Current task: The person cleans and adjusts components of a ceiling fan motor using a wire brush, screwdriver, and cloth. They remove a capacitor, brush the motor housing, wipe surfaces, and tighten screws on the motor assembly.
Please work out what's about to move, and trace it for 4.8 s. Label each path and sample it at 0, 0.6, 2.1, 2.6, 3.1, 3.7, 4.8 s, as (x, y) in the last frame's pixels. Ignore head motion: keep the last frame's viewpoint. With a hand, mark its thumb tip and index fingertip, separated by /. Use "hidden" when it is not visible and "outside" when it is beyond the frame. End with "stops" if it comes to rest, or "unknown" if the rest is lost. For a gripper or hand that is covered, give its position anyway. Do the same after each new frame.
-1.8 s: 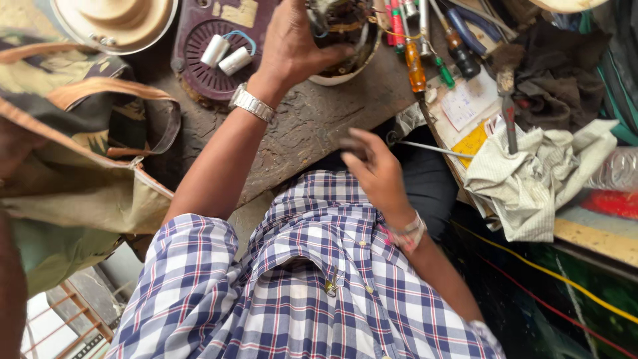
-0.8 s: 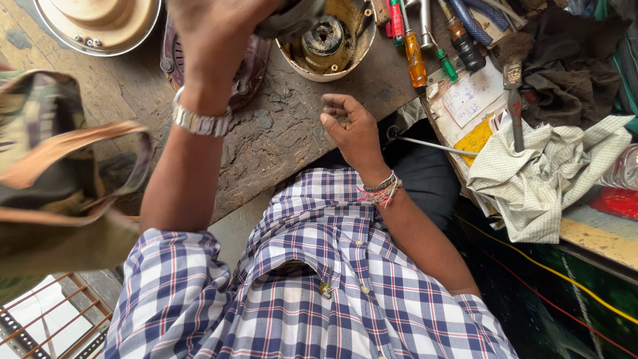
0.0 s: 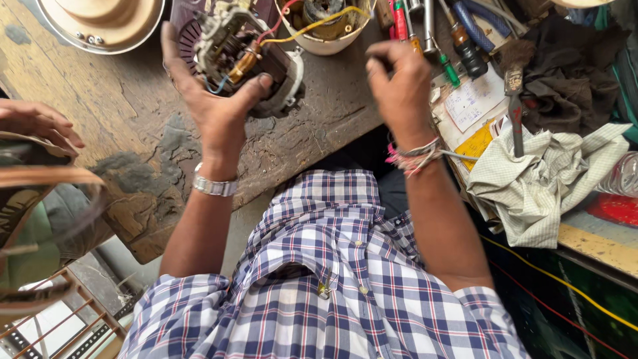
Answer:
small electric motor with coloured wires: (244, 60) (134, 48) (173, 75) (180, 80) (202, 101) (204, 104) (211, 102)
cream plastic motor housing: (324, 20) (320, 21) (317, 23) outside outside stops
small round black ring-shaped part: (324, 8) (317, 9) hidden (339, 55) (339, 55) (337, 41) (352, 21)
left hand: (266, 81)/(167, 28) (161, 85)/(40, 60) (198, 94)/(84, 63) (202, 104)/(92, 67) (228, 124)/(120, 86) (225, 120)/(133, 86) (232, 120)/(137, 81)
right hand: (367, 66)/(369, 55) (330, 43)/(330, 37) (354, 48)/(343, 45) unknown

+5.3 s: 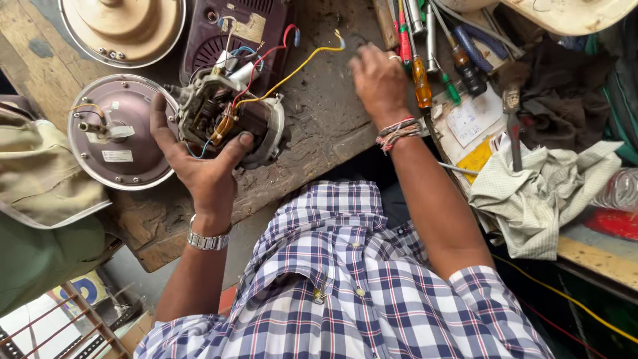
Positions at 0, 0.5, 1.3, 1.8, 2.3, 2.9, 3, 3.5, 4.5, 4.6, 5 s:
small electric motor with coloured wires: (229, 120) (226, 125) (371, 85) (356, 61) (344, 67) (340, 68) (340, 68) (340, 68) (353, 66) (349, 65) (353, 69)
small green-handled screwdriver: (449, 85) (449, 85) (449, 85) (449, 85) (449, 85) (449, 85) (449, 85) (449, 85) (454, 75) (457, 76) (416, 84)
left hand: (246, 135)/(162, 96) (240, 140)/(159, 100) (376, 90)/(323, 46) (316, 79)/(288, 45) (234, 72)/(230, 71) (233, 81)/(224, 72) (247, 82)/(231, 50) (187, 95)/(208, 92) (351, 122)/(357, 66) (352, 118)/(358, 61) (356, 102)/(359, 45)
right hand: (355, 57)/(363, 46) outside (403, 122)/(413, 104) (390, 125)/(397, 108) (378, 107)/(382, 102) (389, 122)/(382, 111) (367, 121)/(355, 106) (272, 141)/(262, 109) (459, 89)/(465, 78) (459, 85)/(466, 74) (410, 81)/(413, 75)

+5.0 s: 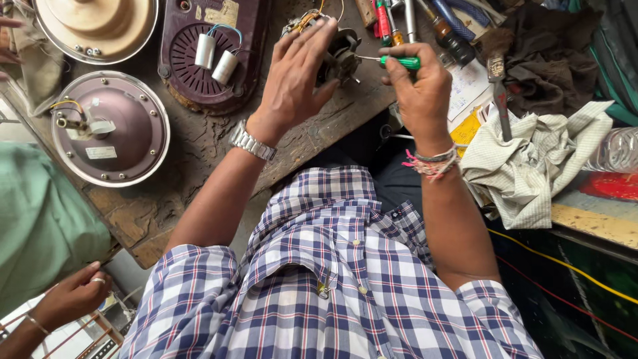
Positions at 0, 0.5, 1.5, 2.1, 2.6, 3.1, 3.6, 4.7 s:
small green-handled screwdriver: (393, 62) (386, 58) (381, 65) (381, 63) (380, 75) (377, 79) (372, 72) (367, 55)
right hand: (388, 59)/(390, 52) (376, 54)/(386, 49) (377, 57)/(384, 56) (381, 56)/(388, 54) (380, 75)/(388, 74) (371, 80)/(384, 74) (372, 77)/(376, 67) (372, 66)/(372, 54)

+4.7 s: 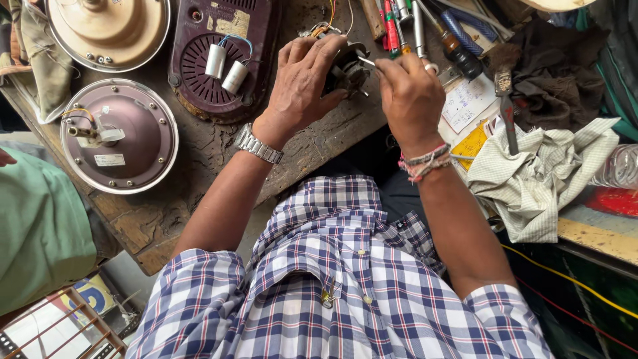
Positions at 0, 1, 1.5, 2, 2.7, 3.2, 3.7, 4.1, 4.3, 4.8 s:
small electric motor with coloured wires: (334, 62) (339, 60) (341, 56) (345, 58) (348, 57) (351, 56) (349, 59) (351, 55) (348, 59) (350, 53)
small green-handled screwdriver: (376, 65) (373, 73) (385, 74) (382, 85) (372, 99) (386, 83) (380, 95) (379, 96) (385, 96) (374, 104)
left hand: (343, 94)/(342, 34) (347, 93)/(346, 31) (357, 90)/(361, 23) (343, 93)/(369, 22) (334, 88)/(373, 23) (335, 86)/(377, 25) (333, 84)/(380, 24) (336, 83)/(383, 21) stops
right hand: (380, 75)/(381, 63) (372, 81)/(379, 74) (385, 87)/(386, 78) (385, 92)/(388, 85) (384, 109)/(379, 97) (387, 101)/(385, 92) (386, 108)/(379, 95) (388, 100)/(382, 90) (384, 106)/(378, 96) (380, 109)/(377, 100)

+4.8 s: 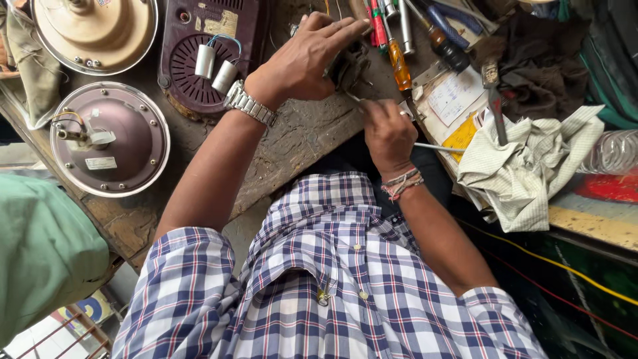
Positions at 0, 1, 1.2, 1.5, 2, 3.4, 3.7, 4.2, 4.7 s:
small green-handled screwdriver: (363, 103) (366, 106) (362, 114) (369, 110) (366, 109) (371, 109) (372, 107) (387, 74) (376, 84)
right hand: (369, 108)/(366, 99) (362, 106)/(364, 100) (361, 109)/(362, 102) (364, 106)/(368, 102) (365, 107)/(366, 102) (367, 102)/(369, 98) (368, 104)/(370, 97) (389, 81)/(389, 70) (378, 86)/(379, 79)

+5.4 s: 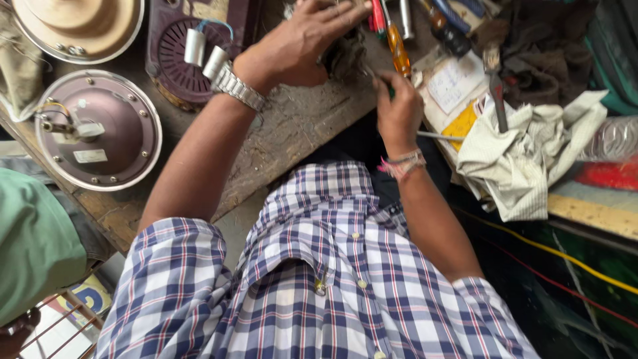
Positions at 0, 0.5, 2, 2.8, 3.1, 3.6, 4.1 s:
small green-handled screwdriver: (379, 81) (377, 83) (371, 85) (365, 94) stops
right hand: (377, 81)/(380, 78) (371, 77)/(375, 74) (368, 84)/(372, 81) (360, 92)/(364, 89) (356, 89)/(361, 86) (357, 91)/(360, 85) (364, 95)/(365, 88)

